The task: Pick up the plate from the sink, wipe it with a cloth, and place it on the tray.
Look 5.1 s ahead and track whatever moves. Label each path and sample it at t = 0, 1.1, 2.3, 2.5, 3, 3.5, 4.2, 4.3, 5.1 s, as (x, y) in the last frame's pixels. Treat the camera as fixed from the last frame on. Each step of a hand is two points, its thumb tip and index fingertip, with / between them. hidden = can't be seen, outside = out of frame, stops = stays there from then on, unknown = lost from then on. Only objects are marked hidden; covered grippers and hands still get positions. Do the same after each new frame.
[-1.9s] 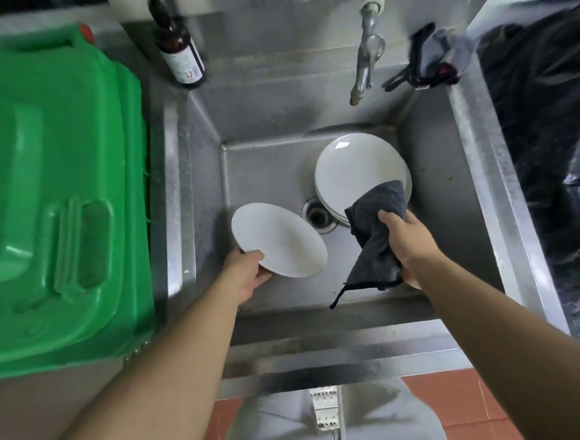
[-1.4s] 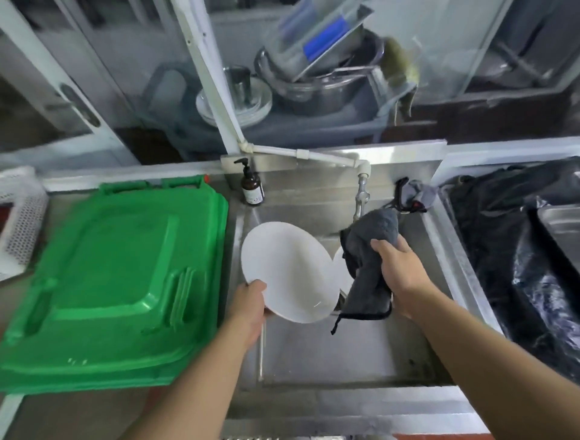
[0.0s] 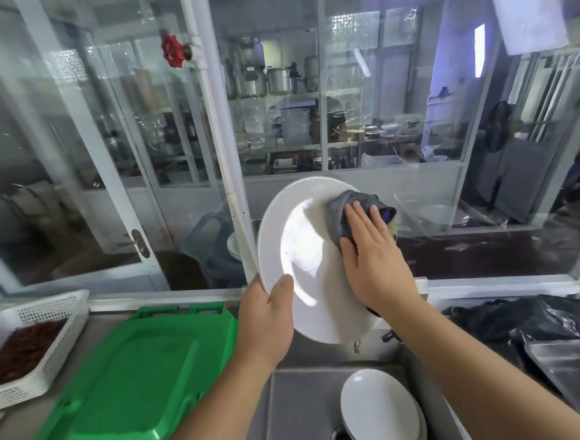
white round plate: (319, 260) (321, 242) (328, 245) (334, 248) (341, 255) (342, 240) (342, 253) (342, 258) (343, 258)
dark gray cloth: (355, 218) (355, 260) (399, 303) (413, 287) (424, 256) (410, 277) (422, 256) (422, 254) (397, 254)
left hand: (287, 277)/(292, 263) (289, 268)/(294, 255) (320, 296)/(314, 269) (283, 258)/(286, 246) (284, 230)/(293, 241) (294, 251)/(302, 248) (286, 250)/(297, 246) (288, 250)/(298, 246) (303, 267)/(308, 262)
right hand: (345, 236)/(350, 204) (347, 273)/(348, 241) (385, 269)/(382, 261) (397, 255)/(393, 251) (403, 230)/(403, 230) (401, 253)/(398, 251) (403, 234)/(401, 232) (400, 231)/(398, 228) (380, 272)/(398, 242)

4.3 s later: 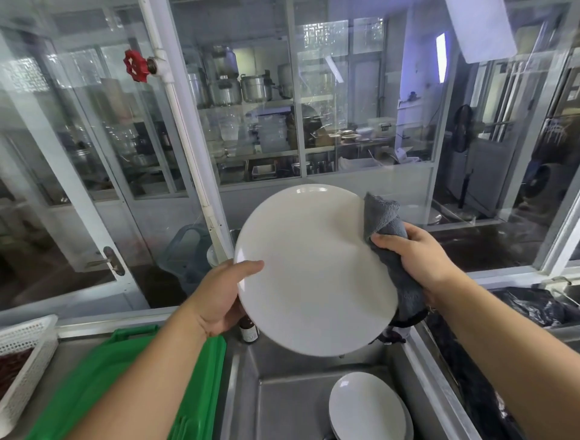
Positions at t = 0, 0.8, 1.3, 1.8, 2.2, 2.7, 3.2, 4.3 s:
white round plate: (317, 269) (319, 268) (342, 276) (313, 252) (328, 260) (332, 265) (314, 257) (341, 290)
dark gray cloth: (393, 260) (371, 261) (319, 242) (361, 238) (319, 257) (369, 214) (391, 307) (418, 342)
left hand: (263, 265)/(273, 259) (280, 280)/(285, 275) (299, 287)/(308, 275) (279, 271)/(286, 262) (289, 284)/(297, 264) (296, 283)/(302, 268) (286, 278)/(289, 263) (289, 312)/(300, 279)
right hand: (372, 239)/(370, 236) (355, 280)/(371, 249) (319, 264)/(300, 234) (356, 257)/(355, 223) (322, 282)/(307, 249) (367, 230)/(368, 201) (378, 267)/(384, 275) (397, 270)/(367, 268)

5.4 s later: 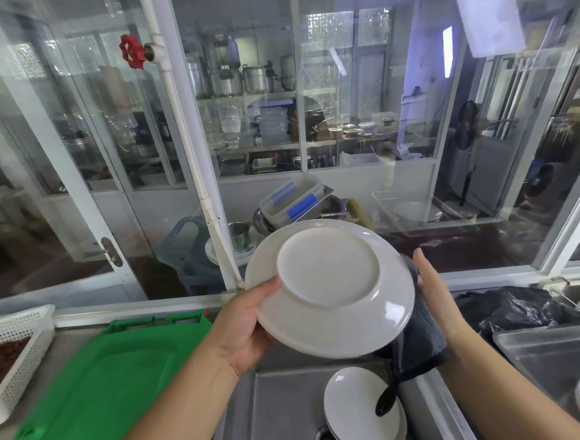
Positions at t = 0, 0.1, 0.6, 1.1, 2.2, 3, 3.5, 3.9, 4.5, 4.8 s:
white round plate: (330, 288) (318, 282) (319, 285) (326, 289) (299, 249) (308, 286) (304, 257) (308, 255) (312, 261) (309, 262)
dark gray cloth: (417, 334) (410, 316) (363, 222) (262, 246) (357, 310) (399, 277) (380, 280) (369, 300) (396, 255) (387, 274)
left hand: (283, 282)/(294, 273) (277, 280)/(284, 267) (300, 291)/(300, 274) (306, 290)/(310, 276) (291, 273)/(283, 247) (252, 251)/(268, 248) (275, 248)/(276, 241) (293, 269)/(290, 254) (261, 243)/(273, 234) (269, 250)/(279, 238)
right hand: (415, 251)/(380, 262) (414, 256)/(393, 271) (365, 193)/(362, 215) (265, 265)/(255, 242) (358, 258)/(329, 268) (365, 222)/(361, 238) (372, 228)/(369, 251) (371, 247)/(360, 278) (376, 201)/(380, 231) (391, 221)/(381, 246)

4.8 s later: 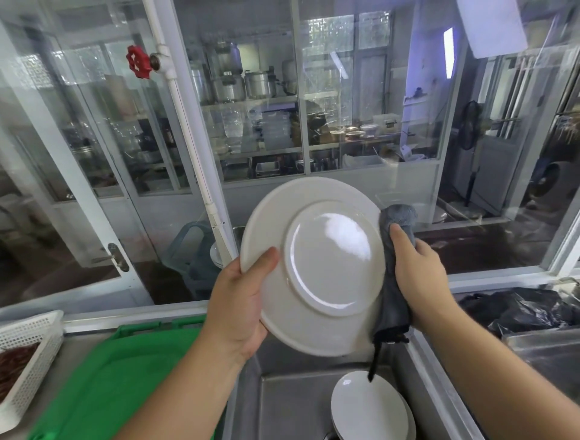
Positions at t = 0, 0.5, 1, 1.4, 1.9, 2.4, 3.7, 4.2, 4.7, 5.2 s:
white round plate: (315, 266) (324, 262) (311, 261) (311, 270) (313, 274) (304, 274) (334, 288) (359, 279) (386, 295) (420, 314)
dark gray cloth: (393, 277) (366, 323) (377, 289) (315, 259) (343, 234) (323, 276) (398, 332) (413, 348) (455, 369) (511, 357)
left hand: (276, 255)/(285, 242) (316, 276)/(313, 259) (296, 269)/(305, 254) (299, 269)/(302, 254) (291, 279)/(297, 260) (273, 274)/(279, 260) (301, 327)/(337, 295) (269, 285)/(282, 239) (315, 271)/(325, 274) (349, 286)/(359, 289)
right hand: (396, 224)/(386, 248) (381, 266)/(361, 285) (382, 248)/(373, 265) (308, 278)/(296, 247) (324, 215)/(323, 198) (326, 307)/(314, 276) (388, 253)/(359, 280) (425, 275)/(401, 275) (454, 286)/(434, 287) (489, 306)/(485, 309)

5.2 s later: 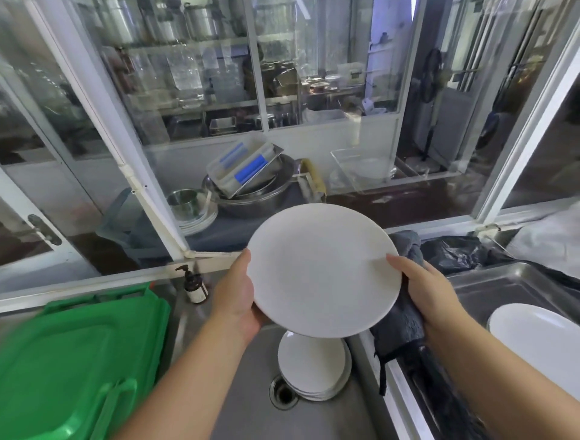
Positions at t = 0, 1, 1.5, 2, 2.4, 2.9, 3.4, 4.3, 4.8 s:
white round plate: (324, 270) (493, 355) (556, 373) (549, 378) (532, 366) (523, 364) (523, 359) (517, 342) (517, 342)
dark gray cloth: (400, 304) outside outside outside outside outside outside outside (495, 400)
left hand: (256, 248)/(268, 250) (455, 303)/(468, 304) (546, 327)/(547, 326) (526, 334)/(550, 323) (509, 324)/(530, 320) (493, 320)/(512, 322) (490, 319)/(505, 325) (522, 340)/(501, 322) (396, 421)/(369, 393)
right hand: (387, 258)/(384, 261) outside outside outside outside outside outside outside (479, 353)/(476, 373)

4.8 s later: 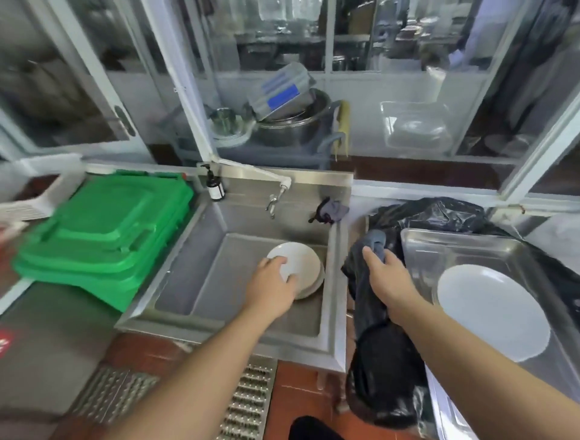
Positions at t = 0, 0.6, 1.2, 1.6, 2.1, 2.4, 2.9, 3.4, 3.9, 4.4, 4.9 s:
dark gray cloth: (366, 281) (253, 295) (287, 279) (298, 289) (297, 291) (299, 288) (299, 286) (301, 285) (294, 283) (270, 258) (256, 210)
white round plate: (295, 266) (295, 266) (295, 266) (295, 266) (295, 266) (295, 266) (293, 268) (287, 265) (275, 263) (245, 245) (214, 213)
left hand: (291, 273)/(285, 257) (188, 280)/(190, 267) (215, 271)/(216, 265) (236, 268)/(238, 266) (255, 273)/(251, 272) (268, 268)/(264, 272) (267, 271)/(265, 274) (265, 270)/(267, 267) (260, 267)/(264, 263) (227, 251)/(233, 244) (192, 217)/(194, 215)
right hand: (368, 247)/(364, 263) (253, 256)/(264, 262) (285, 252)/(289, 264) (303, 261)/(309, 273) (306, 273)/(306, 283) (308, 273)/(310, 279) (310, 273)/(309, 276) (314, 271)/(313, 275) (302, 268)/(306, 272) (277, 243)/(275, 249) (258, 194)/(260, 200)

